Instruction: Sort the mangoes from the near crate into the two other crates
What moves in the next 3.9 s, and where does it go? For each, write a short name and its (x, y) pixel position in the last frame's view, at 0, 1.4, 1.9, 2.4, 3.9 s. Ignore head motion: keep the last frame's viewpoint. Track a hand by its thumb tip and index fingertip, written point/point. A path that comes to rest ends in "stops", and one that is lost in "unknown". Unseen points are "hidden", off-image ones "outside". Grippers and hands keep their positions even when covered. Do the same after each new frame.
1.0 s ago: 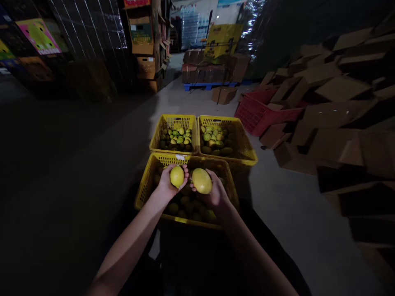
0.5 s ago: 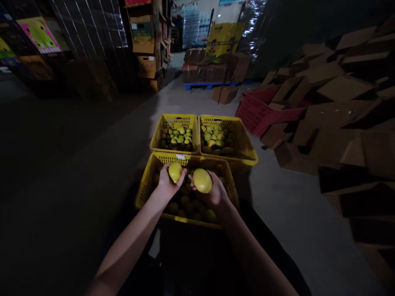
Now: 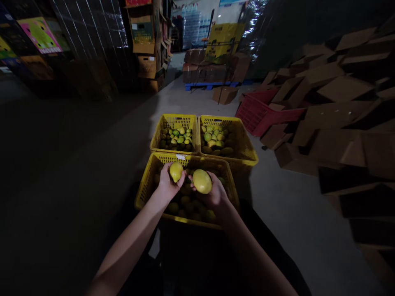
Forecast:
small yellow mango: (176, 172) (180, 152) hidden hidden hidden
large yellow mango: (202, 182) (218, 177) hidden hidden hidden
left hand: (173, 163)/(178, 164) (170, 162)/(170, 160) (169, 179)/(166, 180) (166, 178)/(163, 180) (172, 186)/(169, 182)
right hand: (204, 172)/(197, 170) (221, 169)/(215, 166) unknown

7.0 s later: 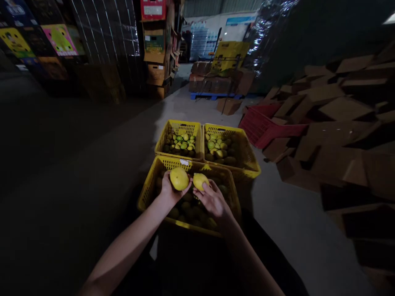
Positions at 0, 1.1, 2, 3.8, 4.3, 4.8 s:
small yellow mango: (201, 182) (199, 181) (201, 181) hidden (186, 164) (194, 170)
large blemished yellow mango: (179, 178) (178, 178) (179, 179) (188, 187) (213, 178) (214, 177)
left hand: (173, 171)/(182, 170) (170, 171)/(184, 168) (171, 171)/(184, 168) (187, 173)/(189, 173) (183, 164)/(181, 160) (188, 170)/(189, 164)
right hand: (204, 184)/(206, 183) (204, 180)/(198, 179) (208, 177)/(198, 179) (181, 197)/(193, 179) (203, 185)/(219, 171) (205, 187)/(221, 174)

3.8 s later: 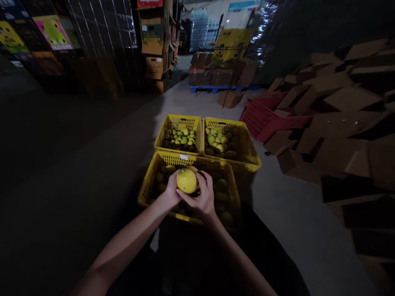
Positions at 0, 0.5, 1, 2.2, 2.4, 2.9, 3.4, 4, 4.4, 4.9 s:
small yellow mango: hidden (184, 159) (193, 164) (191, 168) (192, 168) (192, 169) (192, 172) (190, 171) stops
large blemished yellow mango: (187, 181) (212, 171) (213, 171) (209, 172) (210, 172) (211, 176) (211, 179) (206, 180) stops
left hand: (186, 168)/(188, 167) (182, 158)/(180, 155) (187, 164)/(188, 158) (189, 164)/(188, 166) (188, 165)/(189, 166) (187, 166)/(191, 166) (195, 171)/(195, 168) (192, 166)/(193, 168) stops
right hand: (180, 191)/(192, 173) (202, 178)/(218, 165) (203, 181)/(220, 167) (214, 177)/(209, 167) (219, 175)/(208, 169) (217, 171)/(207, 171) (208, 175)/(207, 172) (208, 175)/(208, 172) (211, 173)/(207, 170) (204, 176)/(205, 170)

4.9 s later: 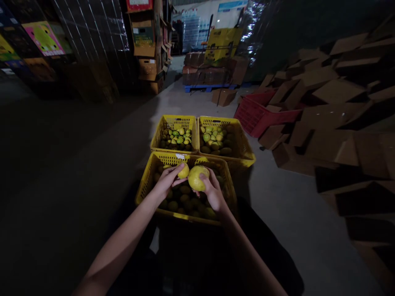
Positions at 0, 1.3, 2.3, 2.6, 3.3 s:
large blemished yellow mango: (199, 178) (203, 172) (203, 167) (203, 170) (201, 176)
left hand: (185, 164)/(187, 168) (190, 172)/(185, 160) (180, 161)/(182, 162) (187, 166)/(189, 165) (180, 161)/(186, 184)
right hand: (197, 173)/(199, 168) (197, 176)/(212, 162) (210, 170)/(206, 166) (204, 171)/(200, 168) (205, 166)/(191, 176)

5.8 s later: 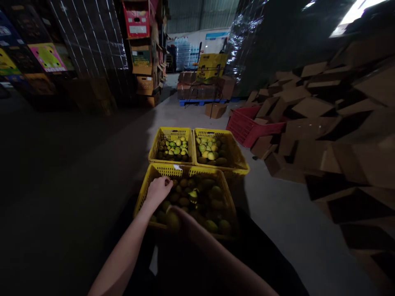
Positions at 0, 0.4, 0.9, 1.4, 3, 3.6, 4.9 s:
large yellow-green mango: hidden hidden hidden hidden (226, 192) (207, 194) hidden
left hand: (171, 181)/(171, 183) (176, 186)/(174, 187) (176, 211)/(176, 210) (177, 202)/(175, 200) unknown
right hand: (174, 202)/(174, 205) (207, 182)/(201, 179) (212, 184)/(211, 182) (218, 183)/(216, 182) (230, 180)/(226, 181) (209, 179)/(208, 181) unknown

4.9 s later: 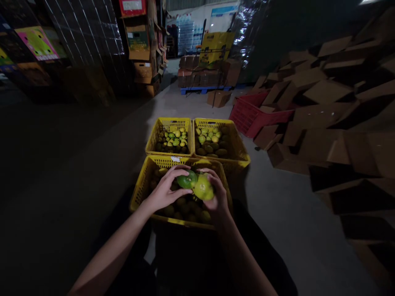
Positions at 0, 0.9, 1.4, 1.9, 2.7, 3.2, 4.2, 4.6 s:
large yellow-green mango: hidden (200, 187) (198, 187) (210, 184) (203, 186) (201, 185) (199, 182) (198, 178)
small green mango: (187, 179) (183, 175) (180, 169) (189, 179) (186, 175) (181, 177) (178, 176) (179, 175)
left hand: (191, 192)/(188, 175) (181, 169)/(184, 178) (185, 176)/(176, 163) (188, 190)/(189, 168) (186, 173)/(186, 173) (182, 168)/(186, 177) (175, 168)/(183, 170) (174, 168)/(185, 174)

